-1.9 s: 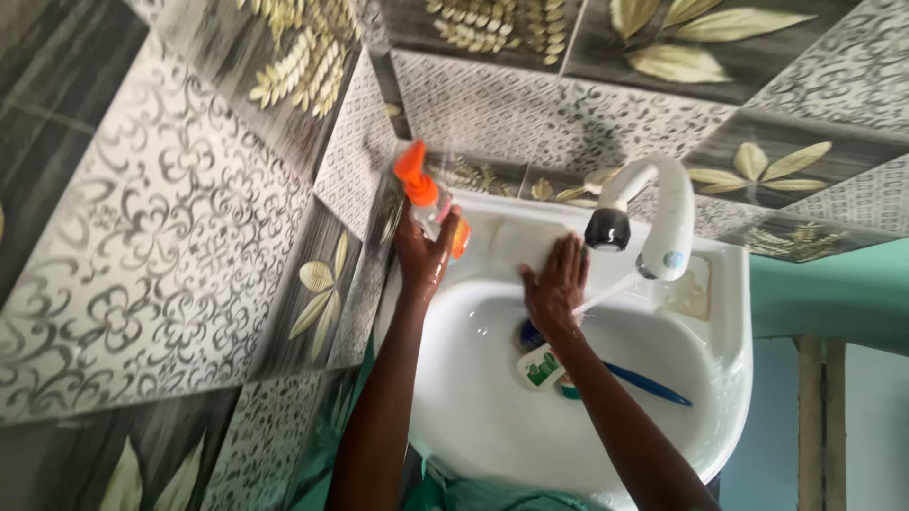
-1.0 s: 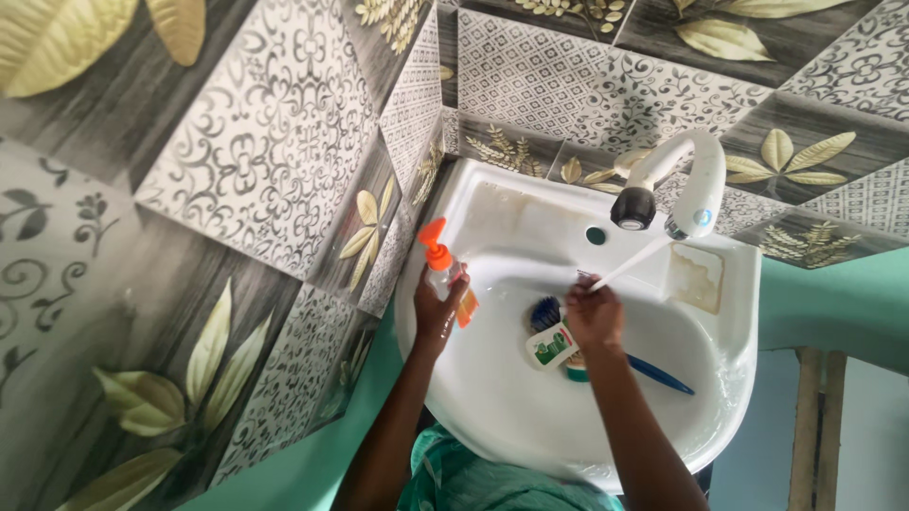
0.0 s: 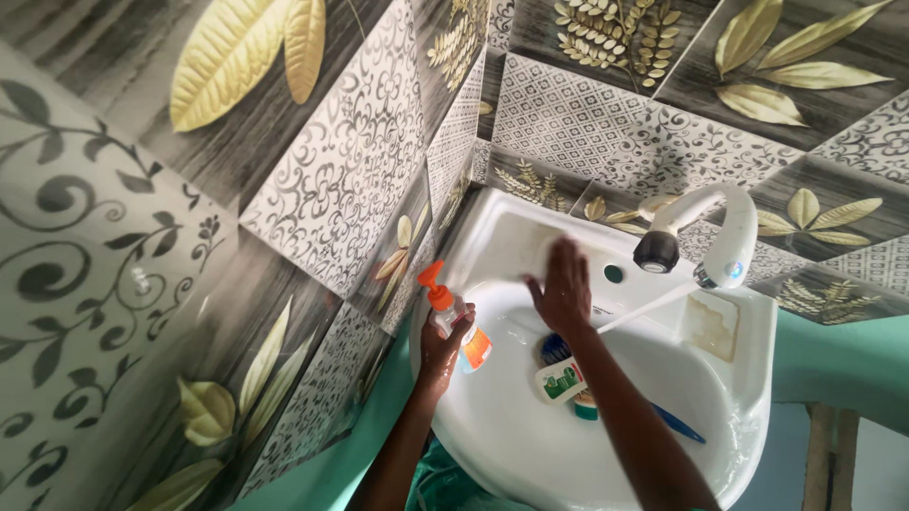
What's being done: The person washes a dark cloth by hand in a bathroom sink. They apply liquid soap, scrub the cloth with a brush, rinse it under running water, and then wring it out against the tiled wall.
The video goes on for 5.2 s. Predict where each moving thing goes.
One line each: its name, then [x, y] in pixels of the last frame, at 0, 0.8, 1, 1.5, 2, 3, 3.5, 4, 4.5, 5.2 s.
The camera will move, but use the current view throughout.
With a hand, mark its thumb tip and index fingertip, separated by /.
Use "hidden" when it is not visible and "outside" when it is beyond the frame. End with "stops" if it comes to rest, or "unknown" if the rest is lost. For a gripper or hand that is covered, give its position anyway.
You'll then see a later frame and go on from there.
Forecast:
clear soap bottle with orange pump: [454, 324] [463, 318] [465, 320] [474, 310] [465, 311] [529, 218] [529, 205] stops
white bottle with green cap: [564, 379] [564, 379] [564, 379] [564, 379] [564, 379] [564, 379] [564, 379] [602, 353] [634, 325] [652, 308]
left hand: [468, 318]/[461, 301] [474, 318]/[467, 298] [476, 318]/[468, 299] [483, 303]/[474, 286] [475, 305]/[467, 289] [519, 265]/[507, 230] [487, 405]/[472, 370] [585, 370]/[594, 332] [596, 273]/[596, 294] [615, 284]/[604, 250]
right hand: [529, 280]/[554, 246] [531, 242]/[568, 228] [496, 268]/[505, 239] [492, 249]/[511, 224] [484, 279]/[496, 238] [561, 303]/[541, 297] [622, 284]/[613, 287] [617, 292]/[605, 307] [602, 330]/[612, 315] [595, 316]/[596, 320]

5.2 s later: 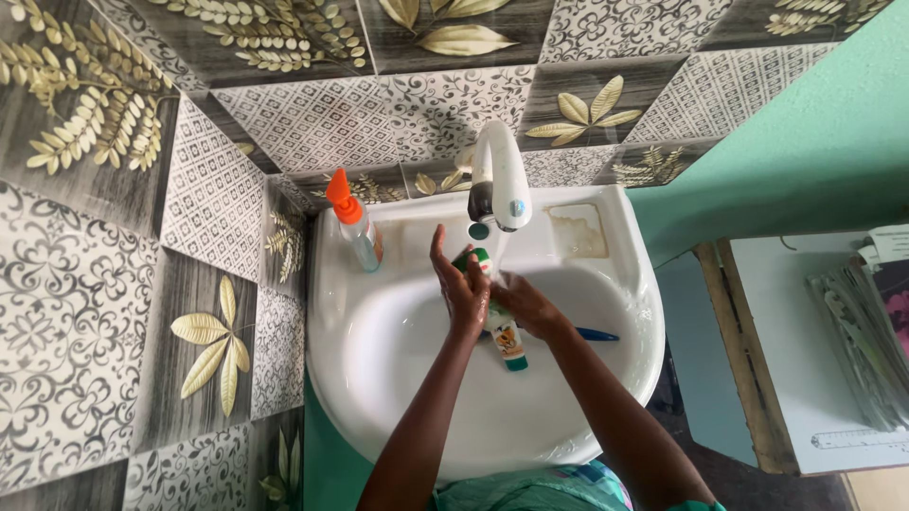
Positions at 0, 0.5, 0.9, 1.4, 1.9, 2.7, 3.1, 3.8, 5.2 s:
white bottle with green cap: [480, 277] [537, 256] [591, 199] stops
white tube with teal cap: [506, 338] [506, 338] [504, 327] [497, 305] [488, 278] [467, 255] [536, 229] [549, 188] [549, 188]
blue long-handled scrub brush: [575, 332] [575, 332] [575, 332] [575, 332] [575, 332] [575, 332] [575, 332] [512, 311] [506, 306]
left hand: [471, 256]/[445, 231] [487, 265]/[487, 244] [493, 280]/[486, 273] [493, 280]/[494, 275] [469, 249]/[484, 252] [477, 251]/[480, 247] [496, 273]/[496, 265] [482, 313]/[495, 310] [503, 283]/[494, 264]
right hand: [485, 285]/[495, 283] [531, 258]/[546, 248] [576, 214]/[609, 191] [479, 259]/[470, 267] [493, 291]/[503, 280] [478, 295]/[474, 283] [530, 250]/[544, 231] [510, 256]/[505, 256] [511, 278]/[505, 293]

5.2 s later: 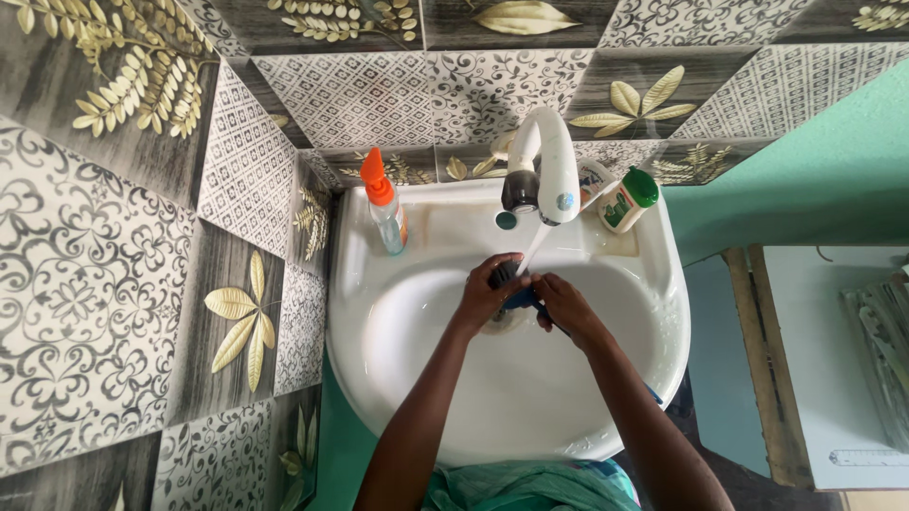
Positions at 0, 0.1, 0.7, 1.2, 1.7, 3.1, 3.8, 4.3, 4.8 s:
clear soap bottle with orange pump: [386, 212] [386, 212] [386, 212] [386, 212] [386, 212] [460, 287] [489, 308] [444, 310] [393, 304]
blue long-handled scrub brush: [547, 309] [542, 308] [546, 319] [588, 291] [572, 238] [505, 209] stops
left hand: [530, 281]/[520, 259] [531, 269]/[517, 259] [500, 254]/[515, 259] [515, 262]/[521, 263] [494, 258]/[498, 254] [478, 288]/[467, 265] [504, 298]/[501, 288] [457, 274]/[454, 273] [386, 272]/[395, 270]
right hand: [538, 275]/[529, 290] [529, 282]/[530, 295] [512, 296]/[520, 282] [577, 266]/[587, 235] [594, 233]/[625, 211] [536, 259]/[515, 257] [532, 253]/[521, 254] [483, 217]/[466, 202] [409, 275]/[404, 234]

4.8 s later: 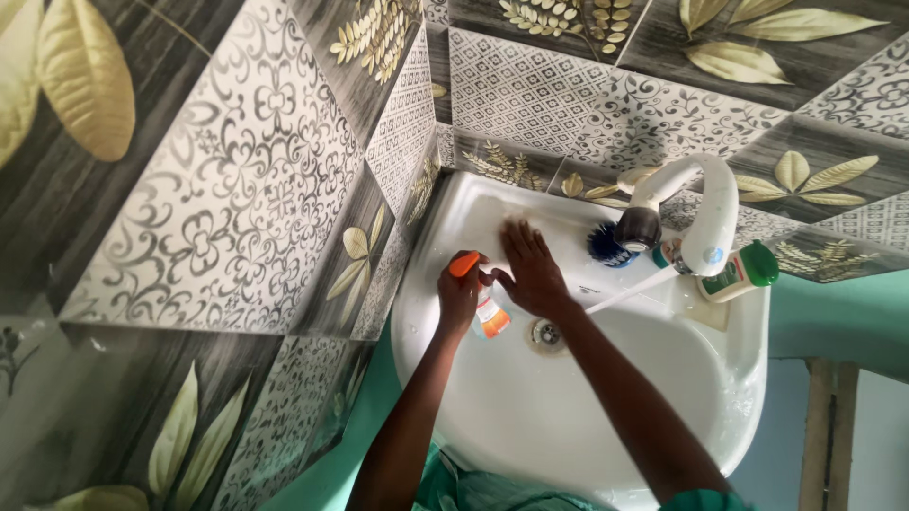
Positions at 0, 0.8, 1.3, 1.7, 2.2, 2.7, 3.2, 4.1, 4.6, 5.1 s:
clear soap bottle with orange pump: [481, 298] [442, 204] [475, 174] [489, 191] [494, 193] [477, 203] stops
left hand: [477, 263]/[486, 265] [440, 177]/[441, 167] [474, 136]/[476, 125] [508, 143]/[488, 121] [500, 177]/[478, 143] [441, 273]/[429, 241] [472, 412]/[458, 383] [576, 408]/[557, 390] [554, 413]/[540, 391] [482, 385]/[472, 362]
right hand: [495, 273]/[505, 233] [479, 281]/[469, 256] [471, 296]/[463, 268] [471, 281]/[468, 253] [616, 272]/[616, 274] [526, 318]/[506, 302] [611, 269]/[609, 280] [757, 362]/[736, 365] [656, 464]/[655, 442] [612, 341]/[589, 334]

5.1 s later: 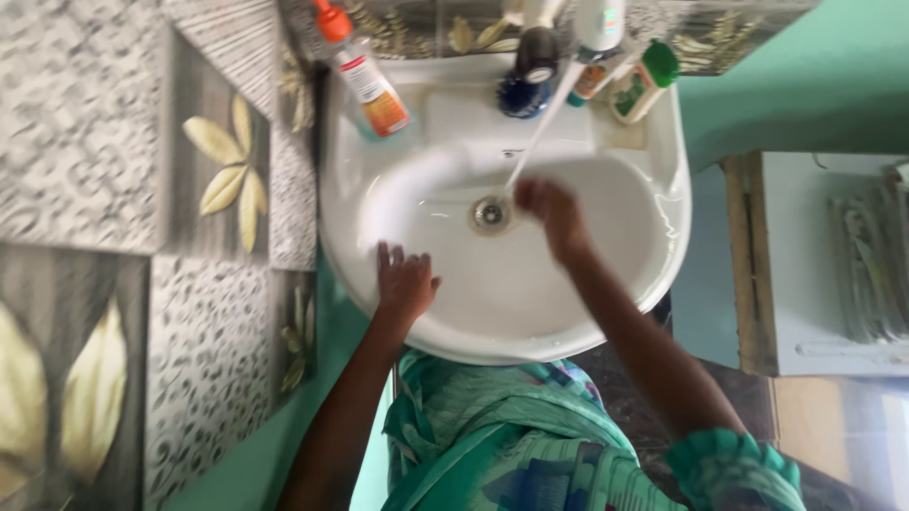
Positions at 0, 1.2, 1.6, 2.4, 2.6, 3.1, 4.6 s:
left hand: [441, 279]/[424, 263] [536, 333]/[519, 321] [598, 329]/[587, 293] [398, 263]/[386, 248] [421, 265]/[398, 267] [511, 310]/[486, 311] [489, 264]/[479, 221]
right hand: [543, 191]/[522, 193] [536, 311]/[531, 318] [615, 224]/[597, 234] [513, 90]/[509, 95] [472, 211]/[463, 224] [529, 89]/[520, 86] [492, 284]/[509, 251]

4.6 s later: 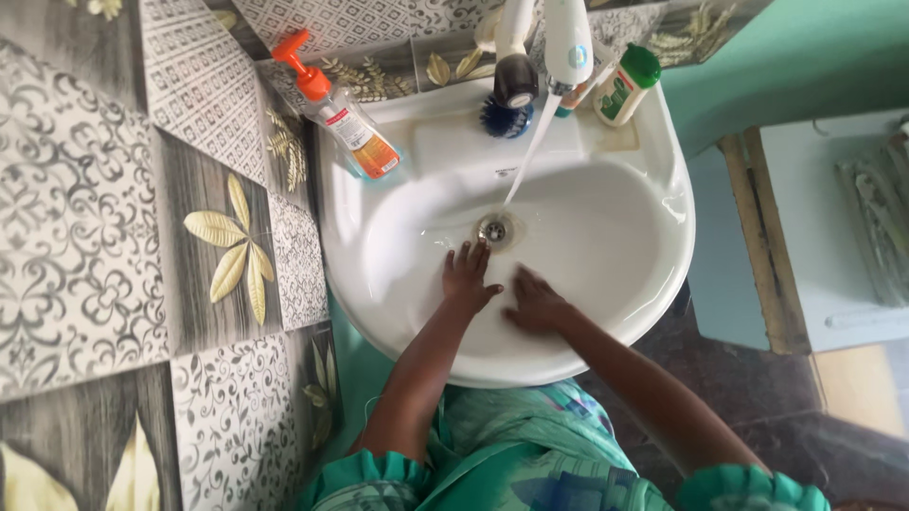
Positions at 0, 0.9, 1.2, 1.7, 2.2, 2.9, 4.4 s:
left hand: [502, 289]/[485, 246] [505, 282]/[482, 239] [501, 275]/[486, 244] [504, 176]/[517, 178] [518, 160]/[529, 183] [504, 193]/[508, 195] [897, 170]/[889, 162]
right hand: [507, 310]/[520, 272] [531, 261]/[526, 237] [513, 213]/[509, 218] [510, 169]/[507, 182] [560, 137]/[573, 141] [522, 72]/[503, 87] outside

